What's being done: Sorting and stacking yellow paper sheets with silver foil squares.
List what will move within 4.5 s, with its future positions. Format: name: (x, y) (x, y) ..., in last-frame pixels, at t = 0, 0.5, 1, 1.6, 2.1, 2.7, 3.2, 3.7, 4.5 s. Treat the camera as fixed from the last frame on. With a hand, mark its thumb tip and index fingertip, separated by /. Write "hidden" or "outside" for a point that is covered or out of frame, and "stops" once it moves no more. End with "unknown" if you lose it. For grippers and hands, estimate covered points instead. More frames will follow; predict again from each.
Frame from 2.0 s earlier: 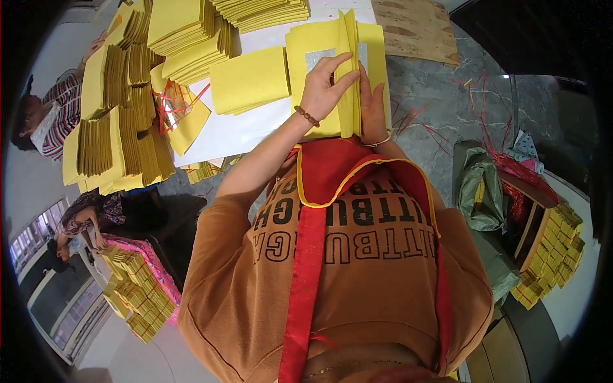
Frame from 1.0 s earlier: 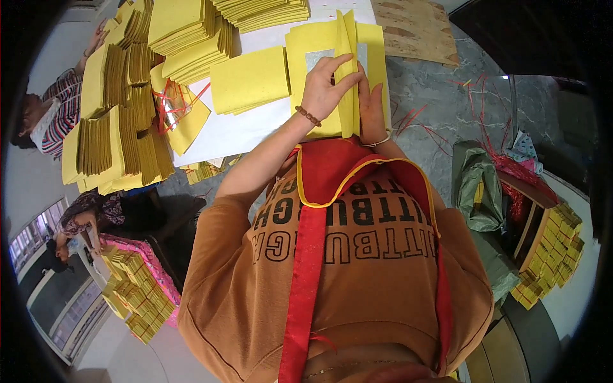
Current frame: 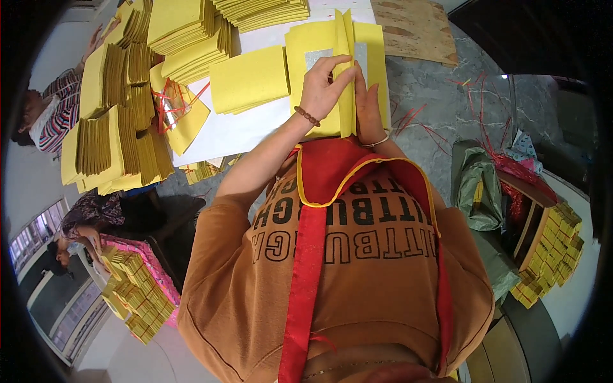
batch of yellow foil sheets: (343, 71) (344, 70) (345, 71) (345, 70) (345, 72) (303, 71) (331, 70) (353, 55) (352, 68)
left hand: (352, 73)/(348, 60) (354, 76)/(349, 60) (352, 75)/(349, 63) (352, 75)/(348, 63) (347, 77)/(344, 68) (300, 55)/(289, 31) (290, 66)/(290, 56) (323, 68)/(321, 52) (327, 73)/(316, 44)

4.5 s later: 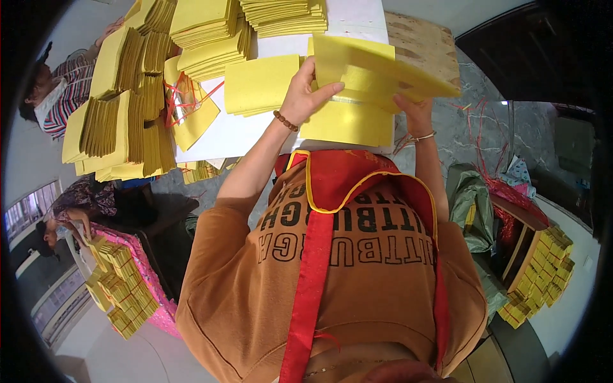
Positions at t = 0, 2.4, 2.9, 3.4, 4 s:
batch of yellow foil sheets: (364, 84) (350, 95) stops
left hand: (341, 87)/(333, 58) (327, 101)/(311, 66) (327, 97)/(326, 65) (350, 111)/(354, 83) (348, 111)/(354, 84)
right hand: (393, 93)/(396, 75) (375, 108)/(381, 92) (367, 105)/(373, 90) (365, 108)/(370, 92) (363, 106)/(367, 91)

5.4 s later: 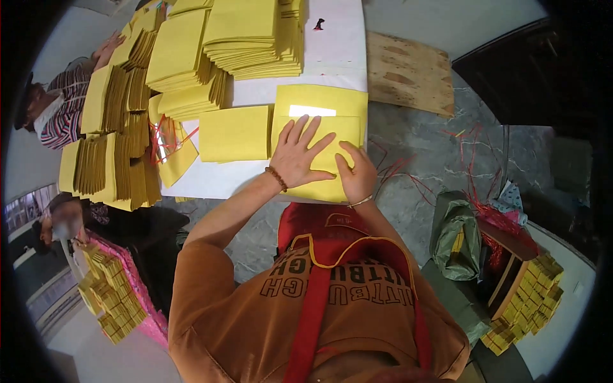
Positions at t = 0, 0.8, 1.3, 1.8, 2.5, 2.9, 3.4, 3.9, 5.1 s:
batch of yellow foil sheets: (318, 142) (317, 141) (257, 128) (229, 133) stops
stack of yellow sheets with silver squares: (319, 107) (319, 107) (319, 107) (319, 107) (319, 107) (317, 140) (324, 137) stops
left hand: (332, 176)/(334, 135) (334, 174)/(336, 148) (279, 138)/(287, 120) (233, 149)/(243, 131) (258, 157)/(255, 134) (273, 178)/(276, 164) (289, 174)/(292, 162) (289, 175)/(283, 150) (296, 174)/(303, 161)
right hand: (336, 159)/(341, 146) (367, 150)/(367, 138) (385, 150)/(378, 140) (361, 146)/(368, 133) (359, 156)/(364, 142) (363, 158)/(368, 144) (369, 152)/(368, 141) (361, 168)/(365, 159) (387, 161)/(375, 151)

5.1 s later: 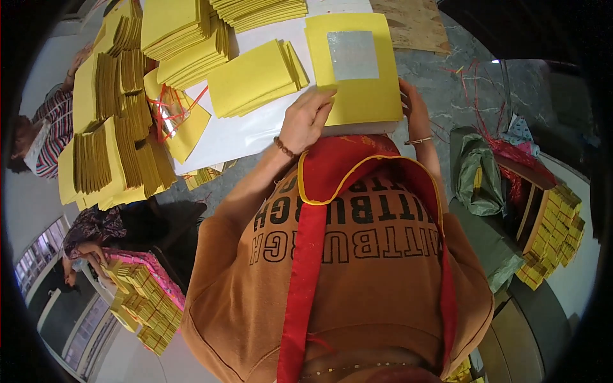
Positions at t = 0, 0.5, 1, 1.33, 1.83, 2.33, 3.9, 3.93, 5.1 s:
stack of yellow sheets with silver squares: (353, 67) (355, 66) (363, 61) (364, 66) (367, 66) (364, 65) (361, 61) (363, 59) (366, 67)
left hand: (328, 107)/(333, 92) (350, 91)/(350, 77) (352, 66)/(349, 62) (329, 57)/(335, 58) (318, 54)/(327, 57) (314, 57)/(326, 58) (381, 107)/(397, 85) (386, 110)/(401, 91) (347, 110)/(347, 81)
right hand: (413, 85)/(396, 80) (388, 97)/(397, 76) (362, 104)/(362, 83) (394, 77)/(378, 73) (400, 73)/(377, 74) (400, 73)/(379, 71) (415, 75)/(396, 69) (418, 75)/(398, 69) (402, 87)/(400, 75)

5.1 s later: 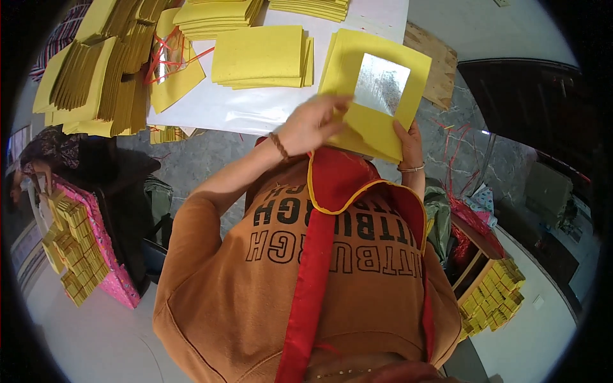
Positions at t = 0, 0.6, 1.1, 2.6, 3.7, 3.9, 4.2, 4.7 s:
left hand: (339, 124)/(350, 97) (349, 113)/(356, 96) (332, 82)/(335, 69) (376, 118)/(403, 109) (394, 121)/(387, 80) (390, 117)/(382, 77) (376, 104)/(380, 76) (344, 80)/(345, 50)
right hand: (395, 123)/(398, 111) (401, 126)/(398, 112) (401, 121)/(399, 107) (455, 101)/(442, 72) (419, 95)/(393, 73) (423, 94)/(392, 70) (400, 90)/(391, 72) (405, 100)/(383, 81)

